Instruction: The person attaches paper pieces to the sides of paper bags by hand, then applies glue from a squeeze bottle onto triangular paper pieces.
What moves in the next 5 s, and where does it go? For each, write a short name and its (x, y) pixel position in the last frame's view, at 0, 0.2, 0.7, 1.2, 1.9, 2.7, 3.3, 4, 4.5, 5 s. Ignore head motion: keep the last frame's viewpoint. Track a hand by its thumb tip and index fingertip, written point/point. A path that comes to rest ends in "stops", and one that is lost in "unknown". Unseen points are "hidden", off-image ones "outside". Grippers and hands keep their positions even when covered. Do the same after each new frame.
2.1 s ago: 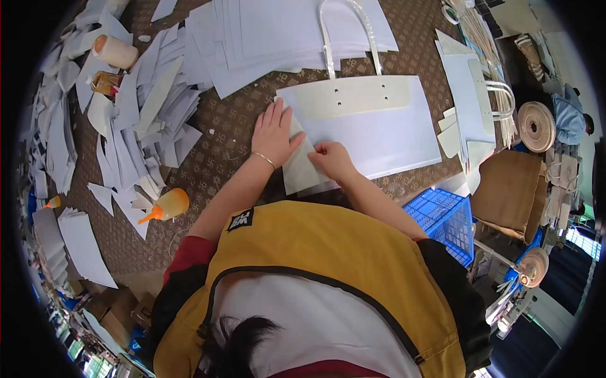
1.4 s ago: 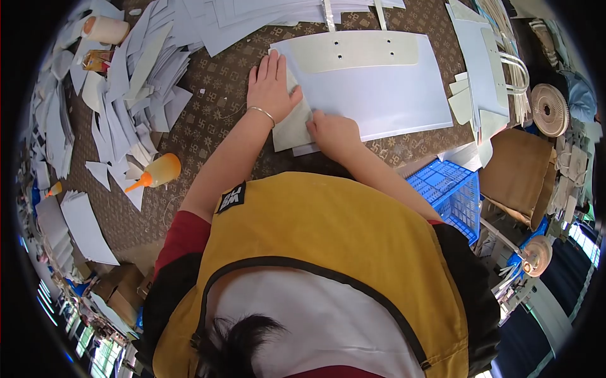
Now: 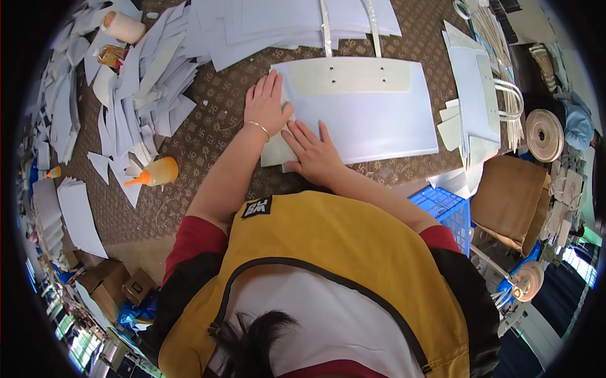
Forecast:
cream triangular paper piece: hidden hidden hidden hidden (452, 119) (460, 108) (461, 112) (471, 105) (488, 128) (488, 128)
left hand: (288, 104)/(278, 75) (293, 99)/(277, 73) (179, 59)/(166, 46) (130, 67)/(103, 76) (415, 132)/(408, 129) (423, 98)/(423, 76) (424, 115)/(426, 76) (420, 120)/(425, 76) (337, 69)/(326, 43) (303, 98)/(276, 76)
right hand: (289, 162)/(286, 132) (294, 161)/(290, 132) (326, 141)/(327, 129) (323, 140)/(326, 126) (432, 118)/(429, 112) (436, 111)/(434, 108) (440, 133)/(442, 124) (431, 131)/(443, 113) (407, 90)/(419, 69) (409, 81)/(421, 65)

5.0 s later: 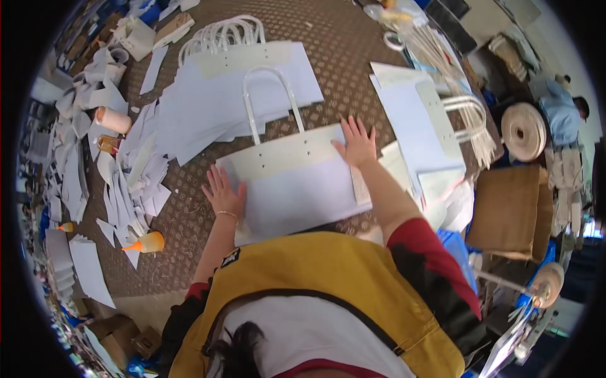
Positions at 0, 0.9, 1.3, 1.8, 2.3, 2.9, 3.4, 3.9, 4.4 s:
white paper bag with handles: (289, 182) (289, 182) (293, 177) (321, 170) (420, 128) stops
white paper bag with handles: (251, 85) (251, 85) (251, 85) (251, 85) (251, 85) (245, 84) (228, 93) (286, 160) (246, 170)
cream triangular paper piece: hidden hidden hidden (244, 165) (406, 79) stops
cream triangular paper piece: (360, 186) (360, 186) (360, 186) (420, 159) (435, 189) hidden hidden hidden hidden
left hand: (242, 182)/(219, 167) (245, 185)/(229, 169) (245, 186)/(230, 170) (245, 182)/(229, 165) (253, 178)/(250, 179) (257, 177)/(251, 176) (250, 180)/(246, 181) (86, 231)/(81, 230) (128, 212)/(113, 210)
right hand: (333, 143)/(346, 122) (337, 146)/(353, 126) (300, 150)/(309, 123) (325, 146)/(334, 129) (451, 137)/(462, 136) (291, 74)/(309, 69) (289, 88)/(287, 83) (337, 158)/(350, 145) (221, 210)/(224, 176)

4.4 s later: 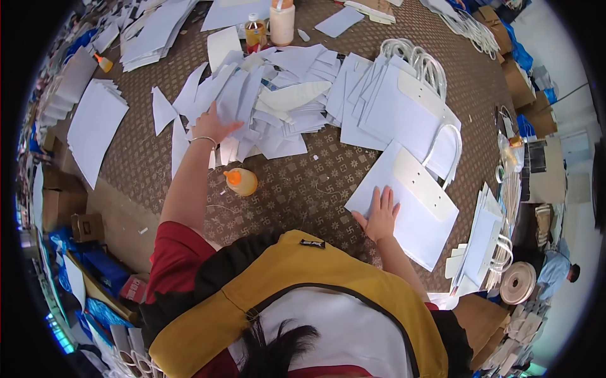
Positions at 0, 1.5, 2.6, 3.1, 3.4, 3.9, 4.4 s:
white paper bag with handles: (407, 203) (403, 221) stops
left hand: (238, 126)/(212, 103) (373, 199)/(376, 182) (370, 199)/(374, 173) (369, 201)/(376, 174) (369, 202)/(374, 175) (382, 202)/(383, 170) (299, 112)/(298, 101)
right hand: (354, 212)/(380, 189) (369, 215)/(370, 216) (363, 230)/(366, 234) (361, 231)/(366, 234) (359, 236)/(364, 236) (367, 243)/(365, 230) (384, 250)/(392, 240)

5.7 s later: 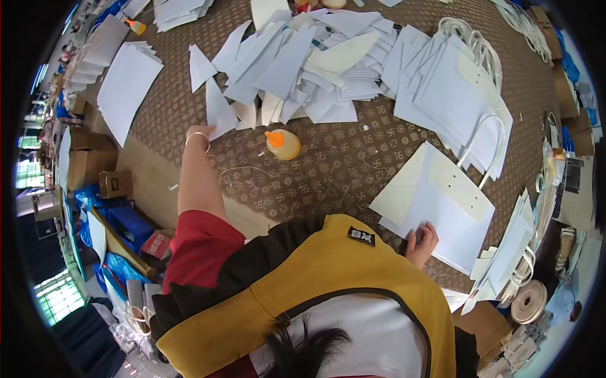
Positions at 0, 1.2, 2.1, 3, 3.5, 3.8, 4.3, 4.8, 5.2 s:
cream triangular paper piece: (219, 113) (482, 252) (483, 249) (483, 252) (487, 248) (489, 255) stops
left hand: (214, 126)/(207, 131) (476, 242)/(488, 230) (480, 235)/(491, 223) (470, 245)/(492, 220) (469, 245)/(490, 221) (492, 216)/(504, 195) unknown
right hand: (415, 233)/(423, 229) (475, 252)/(473, 251) (476, 250)/(476, 248) (471, 263)/(477, 258) (455, 263)/(471, 255) (479, 244)/(489, 237) (484, 209)/(503, 202) (485, 225)/(501, 222) (459, 249)/(476, 245)

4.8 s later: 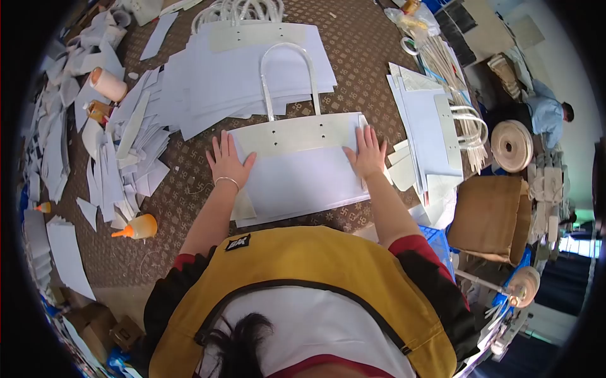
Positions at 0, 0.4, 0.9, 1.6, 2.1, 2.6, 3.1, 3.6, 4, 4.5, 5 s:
white paper bag with handles: (298, 168) (298, 168) (294, 162) (422, 130) (429, 124) stops
white paper bag with handles: (260, 64) (260, 64) (260, 64) (260, 64) (257, 64) (262, 67) (288, 162) (282, 165) (287, 165) stops
cream triangular paper piece: (242, 203) (242, 203) (242, 203) (408, 78) stops
cream triangular paper piece: (365, 175) (365, 175) (365, 175) (437, 186) hidden hidden hidden hidden (442, 181) stops
cream triangular paper piece: hidden hidden hidden hidden hidden (90, 188) (90, 188) (75, 188) (208, 191) (227, 199) (229, 211)
left hand: (249, 155)/(226, 136) (273, 208)/(258, 178) (277, 225)/(269, 198) (307, 190)/(300, 166) (310, 189)/(301, 167) (275, 203)/(273, 195) (94, 213)/(92, 211) (70, 209)/(68, 209) (176, 215)/(178, 211) (205, 212)/(202, 211) (222, 178)/(209, 158)
right hand: (355, 137)/(372, 118) (351, 181)/(368, 161) (316, 131)/(327, 106) (451, 131)/(461, 129) (308, 58)/(324, 52) (342, 67)/(341, 52) (338, 163)/(349, 146) (311, 165)/(316, 147) (206, 197)/(206, 189) (230, 197)/(235, 195) (229, 196)/(237, 196)

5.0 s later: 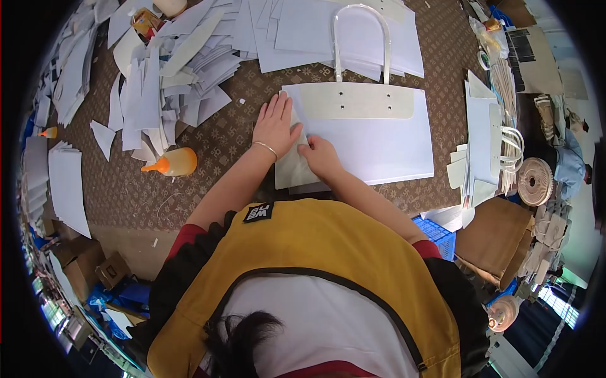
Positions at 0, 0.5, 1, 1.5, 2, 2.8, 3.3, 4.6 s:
cream triangular paper piece: (294, 163) (290, 162) (285, 166) (285, 151) stops
cream triangular paper piece: (116, 106) (116, 106) (116, 106) (116, 106) (116, 106) (103, 96) (323, 69) (429, 146)
left hand: (298, 125)/(288, 99) (297, 125)/(288, 99) (298, 127)/(289, 97) (305, 123)/(290, 92) (249, 192)/(246, 179) (100, 113)/(100, 117) (302, 75)/(302, 72) (423, 126)/(425, 105)
right hand: (301, 147)/(307, 149) (304, 163)/(316, 163) (294, 176)/(314, 165) (301, 190)/(286, 172) (340, 172)/(341, 155) (340, 166)/(342, 152) (376, 134)/(366, 131) (435, 150)/(435, 146)

